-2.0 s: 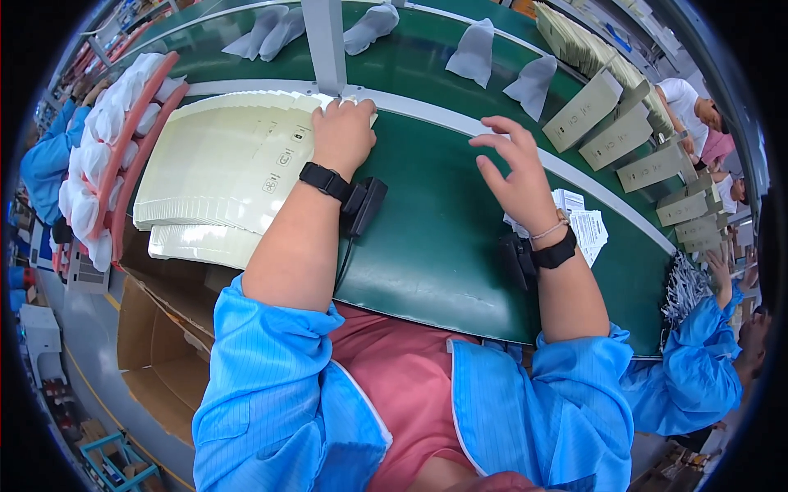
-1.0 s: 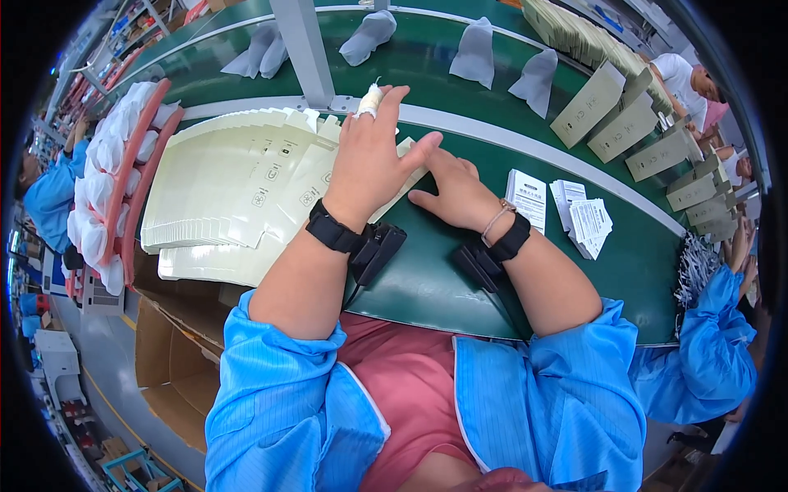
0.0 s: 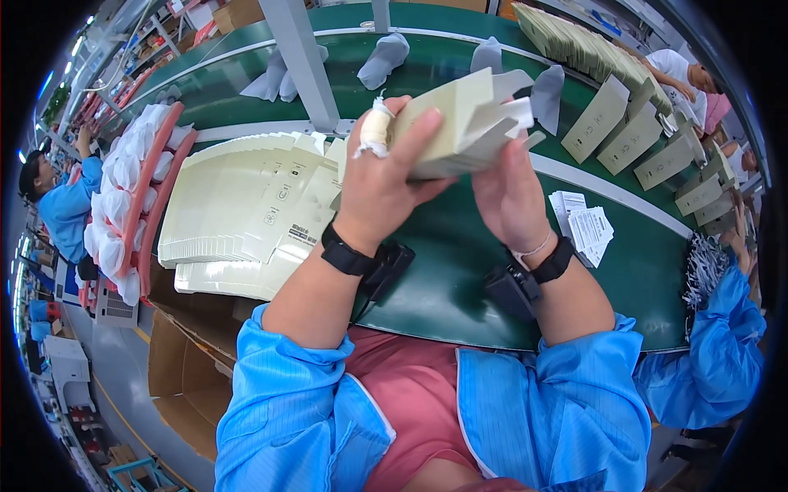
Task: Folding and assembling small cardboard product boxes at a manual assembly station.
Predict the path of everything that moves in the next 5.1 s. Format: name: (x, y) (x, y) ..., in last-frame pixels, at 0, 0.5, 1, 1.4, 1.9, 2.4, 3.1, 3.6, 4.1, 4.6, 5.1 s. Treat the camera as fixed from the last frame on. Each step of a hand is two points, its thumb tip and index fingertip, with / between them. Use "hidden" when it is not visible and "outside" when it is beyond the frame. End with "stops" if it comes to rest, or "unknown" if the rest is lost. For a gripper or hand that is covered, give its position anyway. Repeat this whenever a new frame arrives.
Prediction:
cream cardboard product box: (453, 123) (447, 166) (434, 169) (434, 129) (417, 127) (446, 135) (449, 134) (449, 140) (441, 135) (505, 92) (523, 93)
cream cardboard product box: (314, 209) (314, 209) (314, 209) (314, 209) (314, 209) (314, 209) (314, 209) (314, 209) (314, 209) (317, 194) (349, 176)
white printed leaflet: hidden hidden hidden hidden (519, 209) (555, 143) (469, 99) (465, 125) hidden hidden hidden
left hand: (444, 177)/(432, 105) (445, 199)/(447, 148) (436, 190)/(430, 133) (430, 167)/(385, 91) (426, 160)/(395, 99) (444, 182)/(429, 118) (448, 190)/(428, 123) (453, 194)/(434, 128) (454, 189)/(432, 124) (389, 176)/(381, 147) (350, 155)/(321, 127)
right hand: (494, 142)/(497, 91) (474, 164)/(463, 104) (450, 172)/(447, 132) (466, 188)/(469, 127) (526, 246)/(513, 208) (584, 149)/(580, 133) (488, 140)/(482, 99) (480, 142)/(475, 112) (458, 164)/(465, 143) (528, 84)/(532, 67) (451, 177)/(442, 153)

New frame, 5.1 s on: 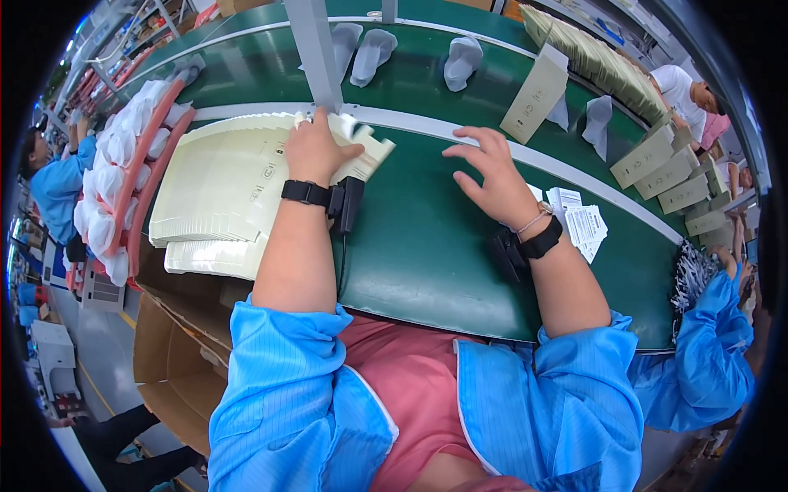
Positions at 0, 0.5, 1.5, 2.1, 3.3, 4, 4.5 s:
cream cardboard product box: (351, 166) (465, 122) (504, 120) (482, 122) (444, 95) (509, 128) (535, 73)
left hand: (353, 144)/(326, 113) (446, 107)/(409, 69) (477, 176)/(497, 145) (439, 127)/(433, 82) (450, 132)/(412, 99) (474, 179)/(466, 121) (467, 153)/(461, 109)
right hand: (458, 175)/(451, 149) (457, 170)/(456, 137) (481, 166)/(497, 100) (466, 173)/(490, 145) (521, 233)/(511, 184) (558, 129)/(553, 111) (558, 82)/(569, 70)

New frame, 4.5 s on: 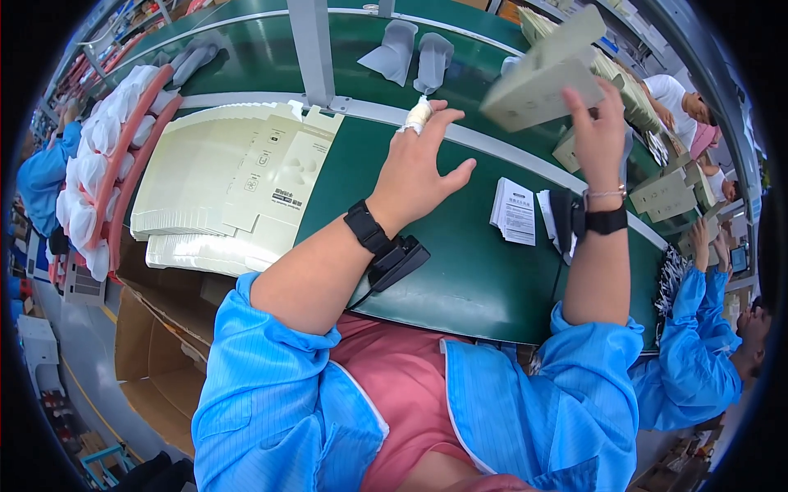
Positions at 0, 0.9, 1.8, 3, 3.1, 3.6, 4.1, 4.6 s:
cream cardboard product box: (542, 84) (663, 161) stops
cream cardboard product box: (295, 176) (316, 144) (532, 98) (545, 102) (540, 90) (503, 97) (461, 108) (453, 106)
left hand: (462, 161)/(459, 114) (332, 153)/(310, 107) (449, 98)/(421, 65) (463, 158)/(462, 108) (456, 157)/(466, 122) (456, 158)/(465, 129) (426, 110)/(436, 104) (439, 135)/(413, 102)
right hand: (562, 94)/(574, 82) (471, 184)/(459, 164) (471, 142)/(489, 93) (467, 162)/(485, 97) (467, 162)/(483, 95) (459, 156)/(476, 118) (454, 164)/(455, 123) (504, 247)/(502, 206)

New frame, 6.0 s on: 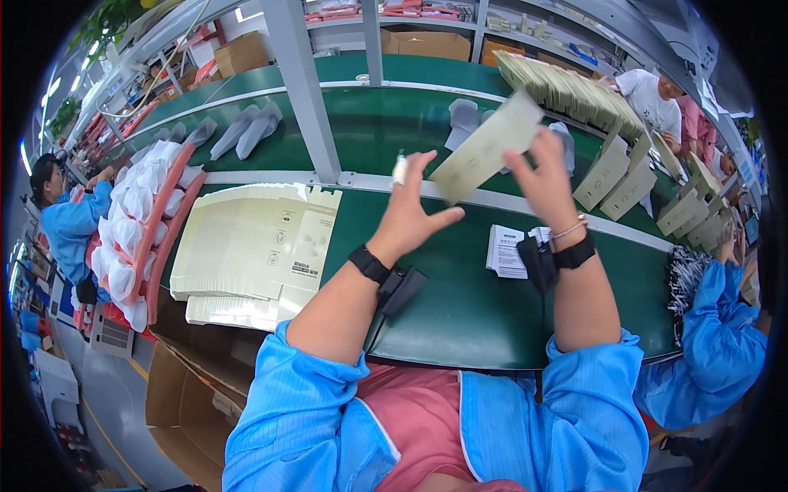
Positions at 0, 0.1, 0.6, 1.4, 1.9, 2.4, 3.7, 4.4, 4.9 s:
cream cardboard product box: (486, 150) (535, 133) (595, 171) stops
cream cardboard product box: (308, 246) (308, 246) (321, 219) (464, 167) (451, 185) (446, 179) (445, 183) (488, 136) (509, 147)
cream cardboard product box: hidden hidden hidden (311, 244) (311, 244) (311, 244) (311, 244) (311, 244) (313, 218)
white printed leaflet: (508, 251) (508, 251) (508, 251) (508, 251) (508, 251) (508, 251) (539, 176) hidden hidden
left hand: (449, 208)/(427, 155) (419, 199)/(391, 152) (330, 236)/(299, 183) (437, 192)/(424, 136) (431, 198)/(429, 158) (442, 203)/(442, 177) (444, 216)/(424, 164) (436, 198)/(420, 163) (324, 233)/(292, 192)
right hand: (508, 155)/(512, 135) (549, 140)/(558, 121) (524, 164)/(532, 133) (460, 193)/(472, 138) (458, 206)/(454, 151) (444, 201)/(455, 167) (551, 180)/(545, 171) (512, 125)/(514, 115) (450, 211)/(442, 188)

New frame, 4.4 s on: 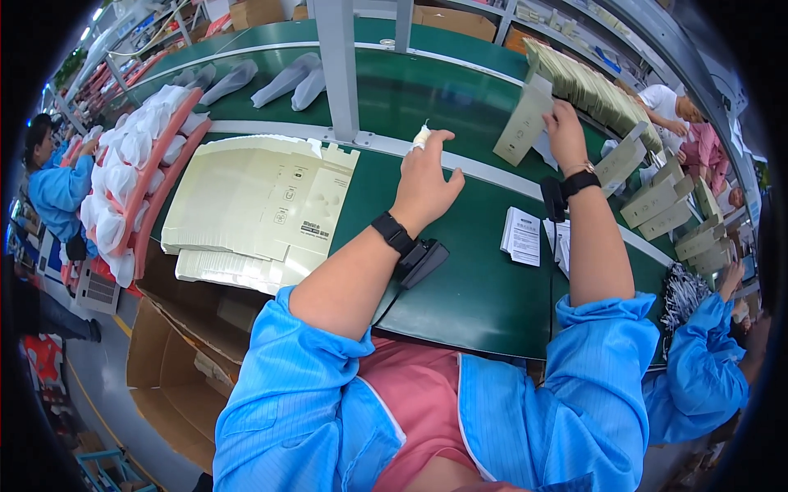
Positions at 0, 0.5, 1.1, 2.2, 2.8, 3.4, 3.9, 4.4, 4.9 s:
cream cardboard product box: (523, 121) (599, 157) stops
cream cardboard product box: (320, 207) (326, 178) (507, 150) (489, 175) (469, 170) (456, 148) (488, 157) (525, 121) (555, 130)
cream cardboard product box: hidden hidden (319, 204) (319, 204) (319, 204) (319, 204) (319, 204) (319, 204) (335, 179)
white printed leaflet: (524, 236) (524, 236) (524, 236) (524, 236) (524, 236) (516, 228) (526, 143) hidden hidden
left hand: (460, 174)/(448, 135) (332, 196)/(302, 149) (474, 131)/(441, 100) (464, 196)/(479, 177) (439, 156)/(429, 136) (459, 183)/(430, 127) (475, 206)/(468, 140) (457, 184)/(446, 153) (335, 189)/(309, 150)
right hand: (542, 114)/(545, 105) (473, 189)/(469, 164) (478, 193)/(485, 157) (481, 192)/(488, 148) (457, 219)/(458, 179) (530, 253)/(522, 235) (523, 151)/(517, 134) (537, 118)/(545, 103) (480, 169)/(477, 155)

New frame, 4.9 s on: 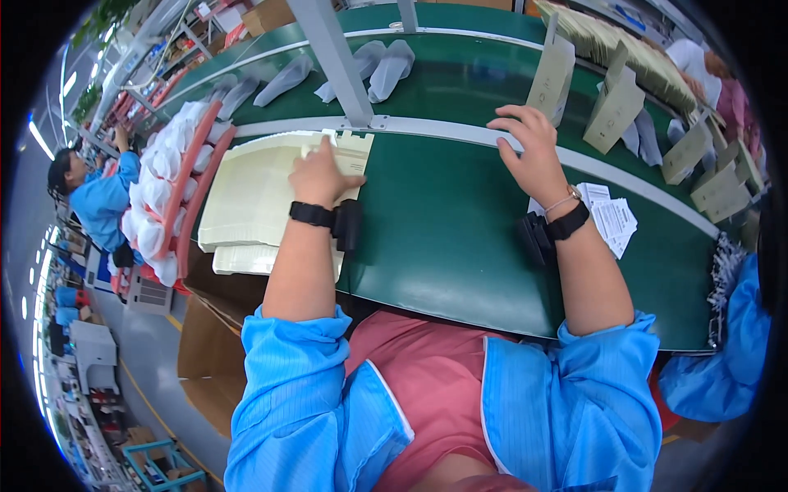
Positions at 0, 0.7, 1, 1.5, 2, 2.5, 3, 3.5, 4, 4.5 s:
cream cardboard product box: (348, 166) (504, 101) (521, 113) (459, 126) (461, 133) (449, 133) (451, 121) (496, 127) (539, 88) (555, 88)
cream cardboard product box: hidden hidden (335, 193) (335, 193) (335, 193) (335, 193) (335, 193) (335, 193) (335, 193) (342, 171)
left hand: (359, 175)/(329, 141) (462, 93)/(439, 60) (473, 145)/(456, 82) (454, 164)/(419, 102) (463, 166)/(470, 140) (451, 128)/(453, 111) (468, 144)/(442, 112) (494, 181)/(479, 120) (469, 165)/(455, 131) (347, 189)/(318, 141)
right hand: (502, 141)/(496, 127) (487, 145)/(489, 99) (495, 146)/(523, 74) (457, 176)/(462, 103) (469, 159)/(473, 122) (485, 180)/(473, 153) (566, 221)/(557, 206) (527, 102)/(522, 84) (555, 71)/(561, 54) (476, 154)/(463, 129)

